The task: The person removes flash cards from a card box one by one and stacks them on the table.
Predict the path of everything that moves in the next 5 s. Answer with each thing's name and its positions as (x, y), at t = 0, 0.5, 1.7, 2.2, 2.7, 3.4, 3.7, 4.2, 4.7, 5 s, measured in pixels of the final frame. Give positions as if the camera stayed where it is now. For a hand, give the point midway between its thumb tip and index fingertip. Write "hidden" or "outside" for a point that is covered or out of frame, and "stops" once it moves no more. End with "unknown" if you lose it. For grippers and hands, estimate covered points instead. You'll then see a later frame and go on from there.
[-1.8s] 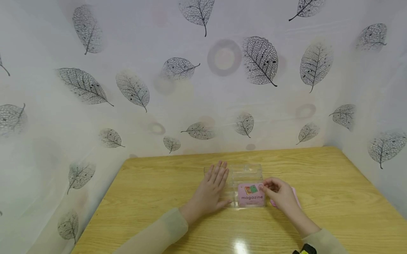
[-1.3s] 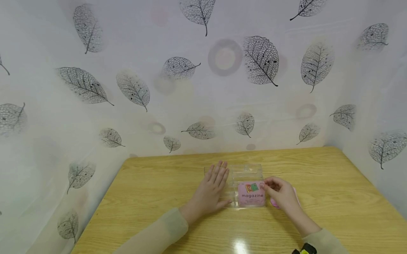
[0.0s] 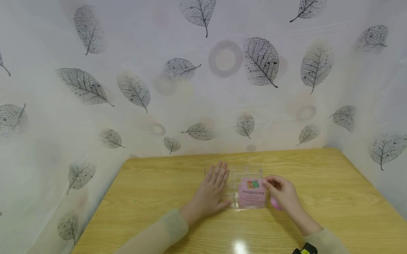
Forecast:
pink "magazine" flash card: (253, 189) (255, 189) (262, 189) (265, 190) (268, 189) (271, 190) (273, 190) (276, 191) (280, 191) (282, 192)
right hand: (264, 183) (265, 182) (272, 182) (275, 182) (278, 182) (282, 182) (284, 182) (287, 183) (291, 183) (293, 183)

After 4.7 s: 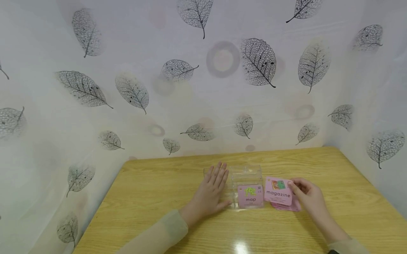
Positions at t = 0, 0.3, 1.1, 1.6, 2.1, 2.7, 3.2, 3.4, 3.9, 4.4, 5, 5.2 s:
pink "magazine" flash card: (279, 190) (280, 191) (283, 193) (284, 194) (284, 195) (283, 195) (284, 196) (283, 196) (281, 199) stops

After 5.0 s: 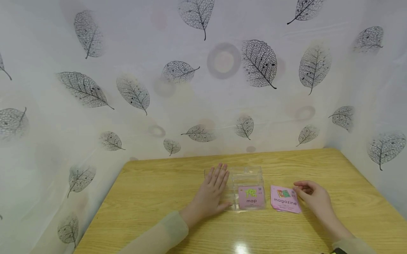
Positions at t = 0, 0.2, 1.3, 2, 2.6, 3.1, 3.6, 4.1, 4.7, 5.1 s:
right hand: (295, 187) (294, 186) (287, 187) (282, 187) (278, 188) (274, 189) (271, 190) (269, 191) (264, 190) (263, 190)

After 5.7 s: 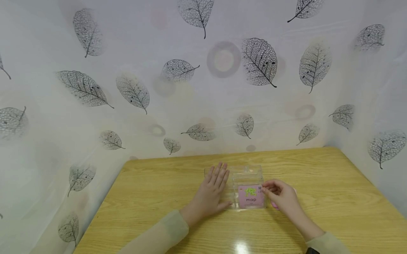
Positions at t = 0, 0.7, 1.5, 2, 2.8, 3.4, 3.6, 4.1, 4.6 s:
pink "map" flash card: (251, 195) (251, 195) (250, 196) (251, 195) (252, 193) (252, 189) (254, 188) (259, 188) (263, 188)
right hand: (262, 189) (261, 188) (261, 188) (261, 187) (264, 185) (266, 182) (267, 180) (271, 179) (274, 179)

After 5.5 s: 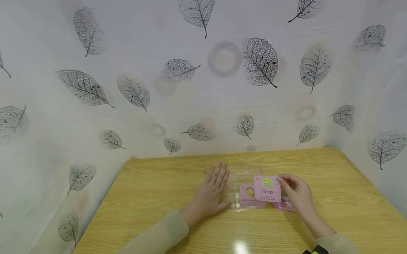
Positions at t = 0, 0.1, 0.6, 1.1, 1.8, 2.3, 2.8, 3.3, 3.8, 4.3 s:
pink "map" flash card: (267, 188) (268, 189) (271, 190) (273, 190) (276, 191) (280, 191) (284, 192) (286, 194) (287, 195) (289, 196)
right hand: (279, 179) (280, 179) (283, 179) (285, 180) (289, 180) (293, 180) (297, 182) (299, 183) (301, 184) (302, 186)

